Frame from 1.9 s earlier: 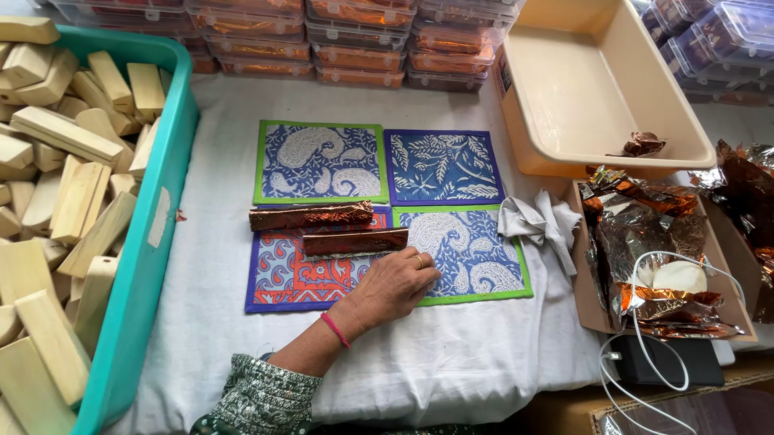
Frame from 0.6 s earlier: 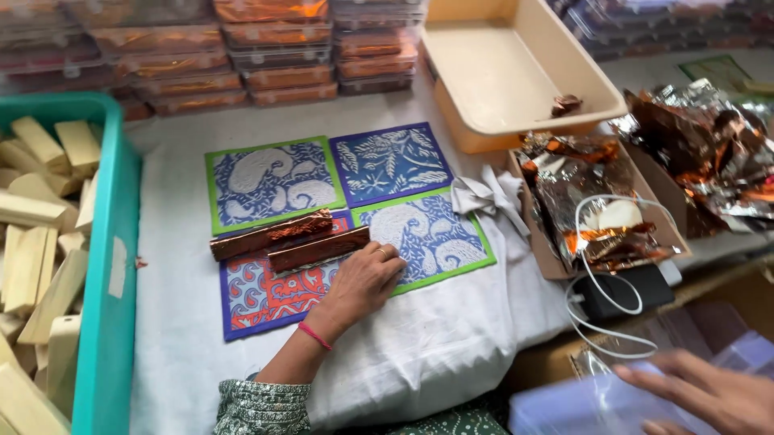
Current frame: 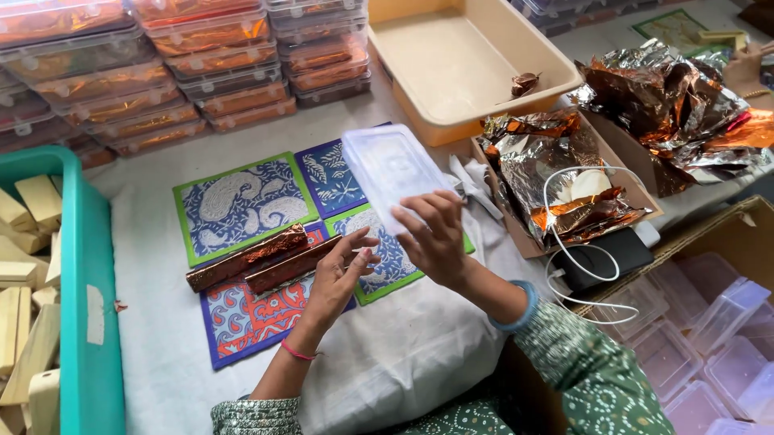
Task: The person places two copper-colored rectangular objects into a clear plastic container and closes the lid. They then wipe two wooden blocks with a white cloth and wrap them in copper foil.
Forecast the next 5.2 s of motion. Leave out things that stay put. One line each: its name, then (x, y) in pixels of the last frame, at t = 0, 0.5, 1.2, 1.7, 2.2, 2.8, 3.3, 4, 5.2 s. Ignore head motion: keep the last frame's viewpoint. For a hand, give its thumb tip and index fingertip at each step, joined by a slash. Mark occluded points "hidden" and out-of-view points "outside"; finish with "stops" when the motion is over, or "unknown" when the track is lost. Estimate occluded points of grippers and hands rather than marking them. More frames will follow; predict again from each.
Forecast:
clear plastic container with hinged lid: (397, 176) (378, 176) (383, 185) (389, 185) (397, 194) (399, 194) (397, 185) (404, 195) (388, 181)
left hand: (366, 250)/(370, 229) (379, 260)/(378, 243) (407, 240)/(363, 194) (416, 236)/(363, 194) (412, 234)/(376, 203) (424, 223)/(389, 193) (409, 206)/(382, 189) (399, 209)/(385, 198) (347, 142)/(335, 152)
right hand: (396, 231)/(400, 208) (379, 221)/(402, 168) (408, 186)/(423, 162) (425, 180)/(424, 169) (422, 192)/(414, 192) (433, 175)/(439, 153) (422, 181)/(437, 152) (424, 183)/(426, 167) (428, 181)/(441, 165)

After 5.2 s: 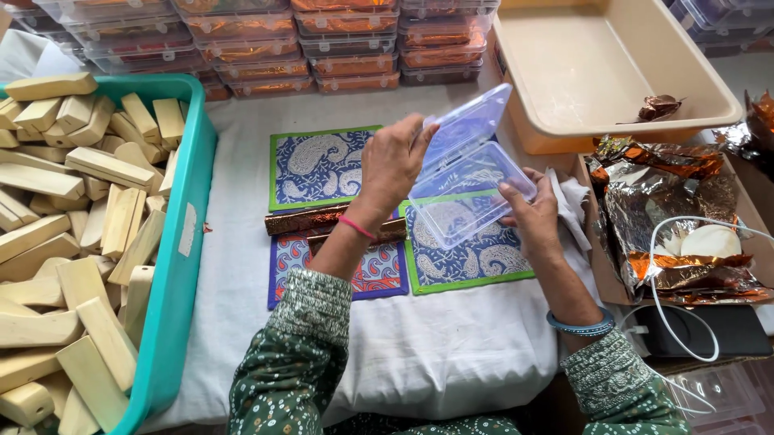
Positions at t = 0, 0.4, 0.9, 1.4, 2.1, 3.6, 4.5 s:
clear plastic container with hinged lid: (466, 175) (452, 151) (433, 152) (419, 162) (418, 162) (416, 154) (416, 150)
copper foil-wrapped block: (312, 220) (312, 220) (312, 220) (301, 223) (321, 218) (405, 157) (407, 157)
left hand: (436, 126)/(421, 134) (394, 102)/(389, 74) (328, 161)/(327, 138) (284, 179)/(287, 169) (370, 174)/(369, 128) (378, 117)/(374, 115) (374, 120)/(373, 120)
right hand: (507, 184)/(524, 170) (508, 167)/(505, 171) (474, 166)/(487, 173) (344, 219)/(335, 201) (336, 221)/(327, 193) (423, 170)/(423, 154) (423, 165)/(414, 141)

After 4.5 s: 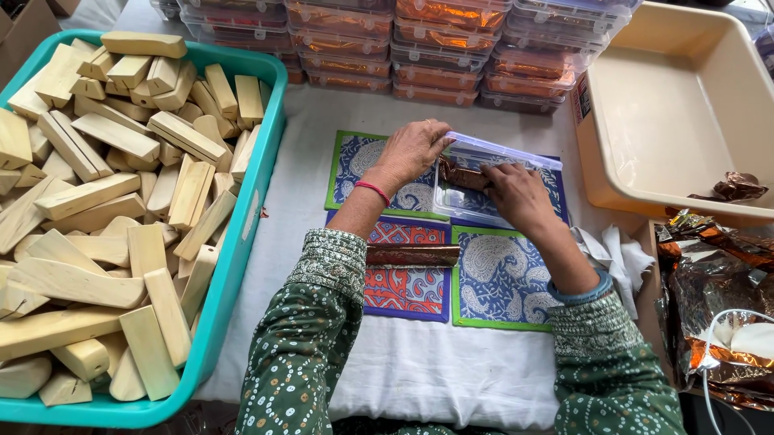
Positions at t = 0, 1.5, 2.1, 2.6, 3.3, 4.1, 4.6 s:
clear plastic container with hinged lid: (491, 179) (495, 187) (493, 172) (489, 178) (476, 173) stops
copper foil-wrapped block: (474, 180) (492, 179) (477, 182) stops
copper foil-wrapped block: (410, 256) (410, 256) (410, 256) (410, 256) (397, 255) (446, 218) (464, 190)
left hand: (453, 139)/(450, 138) (447, 174)/(441, 166) (435, 188)/(442, 163) (434, 192)/(441, 169) (369, 177)/(377, 169) (376, 184)/(380, 178) (415, 204)/(418, 192)
right hand: (488, 191)/(484, 166) (525, 189)/(528, 174) (534, 139)/(541, 139) (524, 158)/(525, 146) (416, 263)/(412, 243) (460, 236)/(464, 222) (481, 205)/(480, 188)

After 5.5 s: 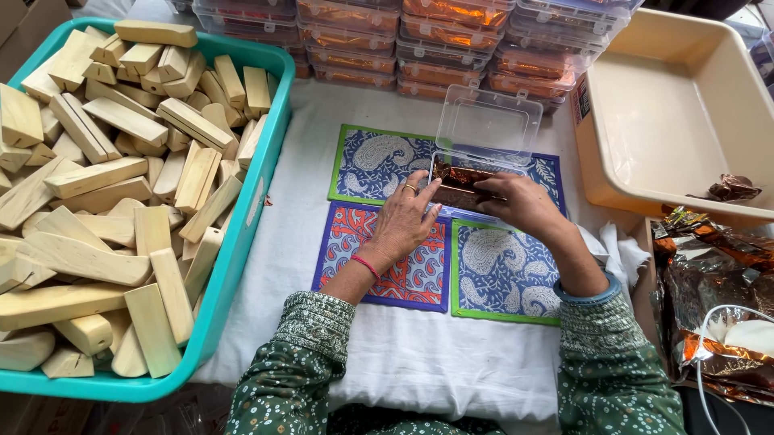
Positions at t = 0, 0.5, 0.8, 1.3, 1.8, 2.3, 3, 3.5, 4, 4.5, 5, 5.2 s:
clear plastic container with hinged lid: (481, 167) (485, 171) (485, 172) (489, 169) (486, 166) (487, 181) (484, 184) stops
copper foil-wrapped block: (468, 175) (468, 175) (468, 175) (468, 175) (468, 175) (468, 175) (493, 175) (491, 174) (487, 176) stops
copper foil-wrapped block: (467, 197) (480, 206) (481, 204) (482, 203) (479, 197) stops
left hand: (439, 207)/(437, 180) (453, 195)/(440, 169) (444, 192)/(437, 166) (448, 185)/(441, 166) (433, 168)/(429, 149) (409, 149)/(417, 141) (451, 198)/(444, 159) (457, 221)/(454, 167) (452, 219)/(451, 170) stops
right hand: (482, 207)/(478, 186) (518, 188)/(517, 182) (519, 194)/(518, 189) (515, 187)/(518, 180) (537, 162)/(549, 145) (558, 161)/(540, 172) (516, 184)/(530, 159) stops

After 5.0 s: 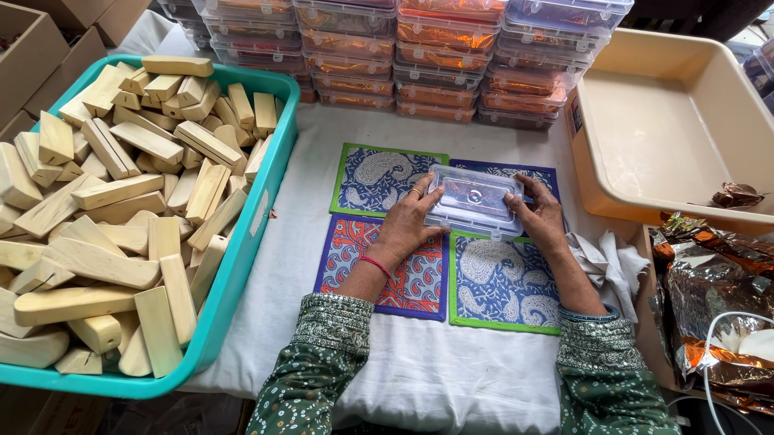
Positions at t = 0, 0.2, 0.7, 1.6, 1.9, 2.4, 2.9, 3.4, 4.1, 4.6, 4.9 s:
clear plastic container with hinged lid: (474, 201) (474, 201) (471, 201) (473, 202) (472, 200) (467, 187) (455, 146) outside outside outside outside
copper foil-wrapped block: (474, 192) (474, 193) (473, 193) (475, 193) (474, 193) (469, 177) (456, 135) outside hidden hidden hidden
copper foil-wrapped block: (472, 211) (471, 212) (469, 212) (471, 212) (470, 211) (464, 199) (454, 159) outside outside outside outside
left hand: (447, 235)/(443, 189) (447, 235)/(442, 189) (443, 238)/(444, 186) (443, 232)/(443, 191) (422, 223)/(433, 183) (426, 193)/(420, 170) (408, 155)/(401, 136) outside outside outside outside
right hand: (506, 196)/(519, 175) (505, 196)/(518, 176) (507, 196)/(523, 175) (507, 196)/(522, 176) (516, 191)/(524, 187) (506, 191)/(509, 174) (521, 183)/(511, 174) (477, 210)/(485, 189) (472, 224)/(474, 208) (470, 227)/(469, 217) (471, 223)/(470, 213)

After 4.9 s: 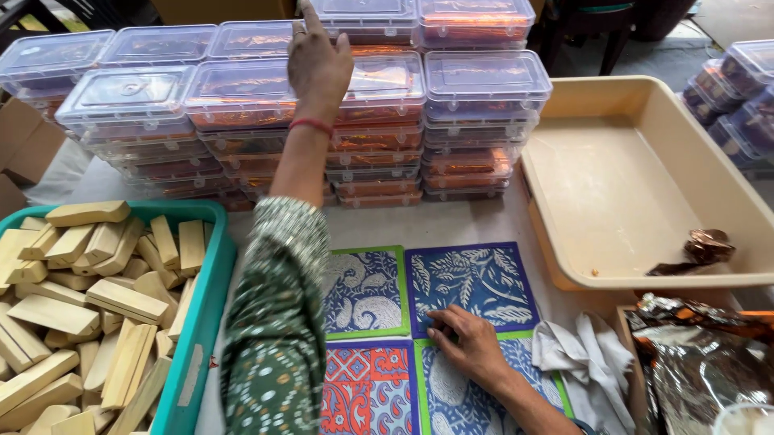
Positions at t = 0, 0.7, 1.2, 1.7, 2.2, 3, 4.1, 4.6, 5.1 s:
white cloth: (583, 361) (583, 361) (583, 361) (583, 361) (583, 361) (563, 331) (453, 315) (450, 318) (449, 323)
pale wooden block: (87, 213) (87, 213) (87, 213) (87, 213) (87, 213) (87, 213) (87, 213) (66, 204) (76, 197)
left hand: (343, 46)/(304, 14) (403, 365)/(401, 333) (405, 386)/(407, 358) (405, 387)/(405, 358) (400, 386)/(399, 357) (401, 380)/(401, 352) (78, 257)/(52, 247) (111, 192)/(97, 168) (92, 198)/(81, 192)
right hand: (432, 332)/(430, 318) (430, 338)/(426, 322) (453, 392)/(446, 365) outside outside (569, 344)/(576, 337) (452, 322)/(461, 307) (448, 328)/(460, 316) (446, 332)/(454, 318)

